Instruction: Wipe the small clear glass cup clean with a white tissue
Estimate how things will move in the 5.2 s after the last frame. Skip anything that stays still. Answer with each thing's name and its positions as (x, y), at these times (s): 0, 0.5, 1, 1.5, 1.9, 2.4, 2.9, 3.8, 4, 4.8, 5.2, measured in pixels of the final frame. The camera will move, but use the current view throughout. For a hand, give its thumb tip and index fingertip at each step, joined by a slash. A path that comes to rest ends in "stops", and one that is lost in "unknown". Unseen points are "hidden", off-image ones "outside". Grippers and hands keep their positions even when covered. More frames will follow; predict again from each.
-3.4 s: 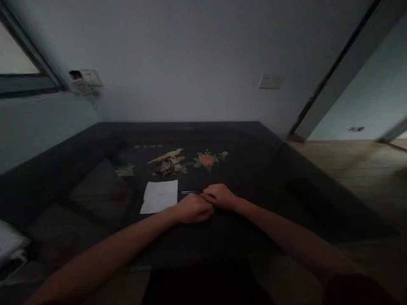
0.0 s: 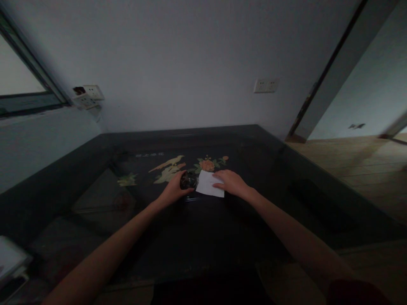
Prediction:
small clear glass cup: (189, 181) (195, 185) (196, 184) (192, 178) (196, 180) (191, 180) (192, 179) (197, 180) stops
white tissue: (211, 184) (217, 184) (216, 189) (219, 167) (213, 165) (204, 180) (203, 181) (206, 187) (206, 188) (203, 190) (197, 187)
left hand: (192, 189)/(188, 172) (198, 194)/(191, 173) (200, 193)/(194, 176) (199, 189)/(190, 169) (187, 173)/(193, 168) (187, 174)/(196, 172) (187, 175)/(193, 170) (191, 177)/(195, 171) stops
right hand: (213, 186)/(212, 177) (216, 186)/(219, 172) (215, 184)/(214, 181) (223, 162)/(222, 156) (219, 167)/(214, 161) (207, 189)/(195, 187) (201, 195)/(195, 188) (200, 196)/(195, 192) (200, 194)/(195, 192) (194, 200)/(196, 193) (192, 190)/(191, 193)

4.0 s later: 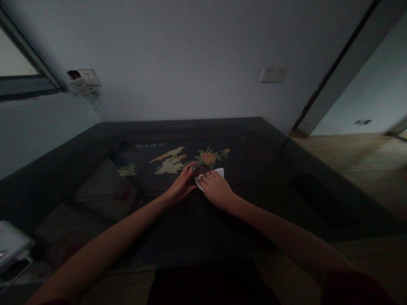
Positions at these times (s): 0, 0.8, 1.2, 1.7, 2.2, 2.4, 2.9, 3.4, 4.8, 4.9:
white tissue: (207, 180) (204, 181) (198, 178) (203, 182) (200, 181) (200, 184) (200, 183) (204, 181) (202, 184) (201, 184)
right hand: (201, 186)/(197, 183) (195, 191)/(198, 184) (193, 182)/(192, 184) (195, 195)/(197, 186) (194, 185)/(188, 179) (197, 191)/(192, 184) (197, 190)/(192, 183) (202, 186)/(199, 186) (198, 183)/(194, 182) (196, 184)/(193, 185)

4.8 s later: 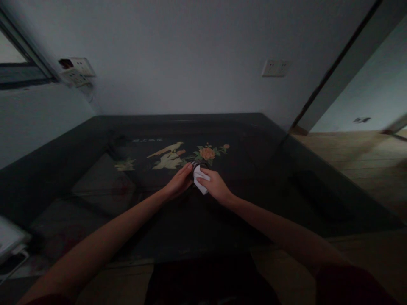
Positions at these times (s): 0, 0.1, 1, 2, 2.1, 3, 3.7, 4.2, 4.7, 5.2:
right hand: (197, 178)/(192, 177) (195, 180)/(192, 180) (196, 176)/(193, 178) (199, 178)/(193, 177) (199, 180)/(192, 181) (198, 176)/(193, 170) (195, 185)/(192, 183) (198, 196)/(200, 185) (192, 187)/(191, 181) (199, 188)/(197, 181)

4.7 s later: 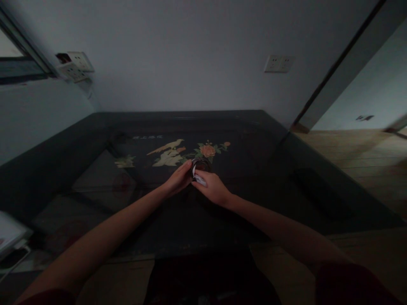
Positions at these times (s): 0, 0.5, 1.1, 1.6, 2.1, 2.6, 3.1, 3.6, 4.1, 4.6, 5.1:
right hand: (192, 184)/(191, 178) (200, 185)/(197, 178) (198, 184)/(191, 176) (195, 185)/(192, 177) (201, 182)/(197, 180) (194, 181)/(189, 175) (201, 182)/(196, 179) (195, 180)/(190, 176) (202, 182)/(199, 182) (196, 178)/(191, 176) (202, 183)/(199, 183)

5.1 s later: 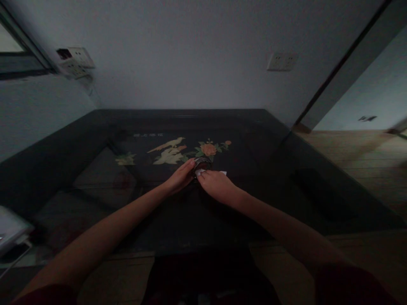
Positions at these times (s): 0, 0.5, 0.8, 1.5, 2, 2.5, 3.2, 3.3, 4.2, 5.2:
right hand: (202, 181)/(199, 181) (193, 181)/(190, 171) (196, 185)/(194, 177) (194, 176)/(191, 171) (203, 180)/(201, 180) (202, 173)/(196, 167) (200, 180)/(200, 178) (201, 181)/(203, 179) (200, 179)/(194, 175) (195, 187)/(193, 174)

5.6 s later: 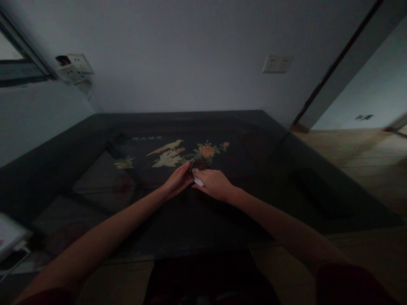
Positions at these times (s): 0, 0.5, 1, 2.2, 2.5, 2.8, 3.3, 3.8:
right hand: (193, 187)/(194, 179) (195, 186)/(194, 179) (194, 186)/(192, 175) (191, 181)/(188, 171) (194, 191)/(193, 178) (201, 188)/(199, 181) (192, 188)/(190, 173) (199, 186)/(196, 180)

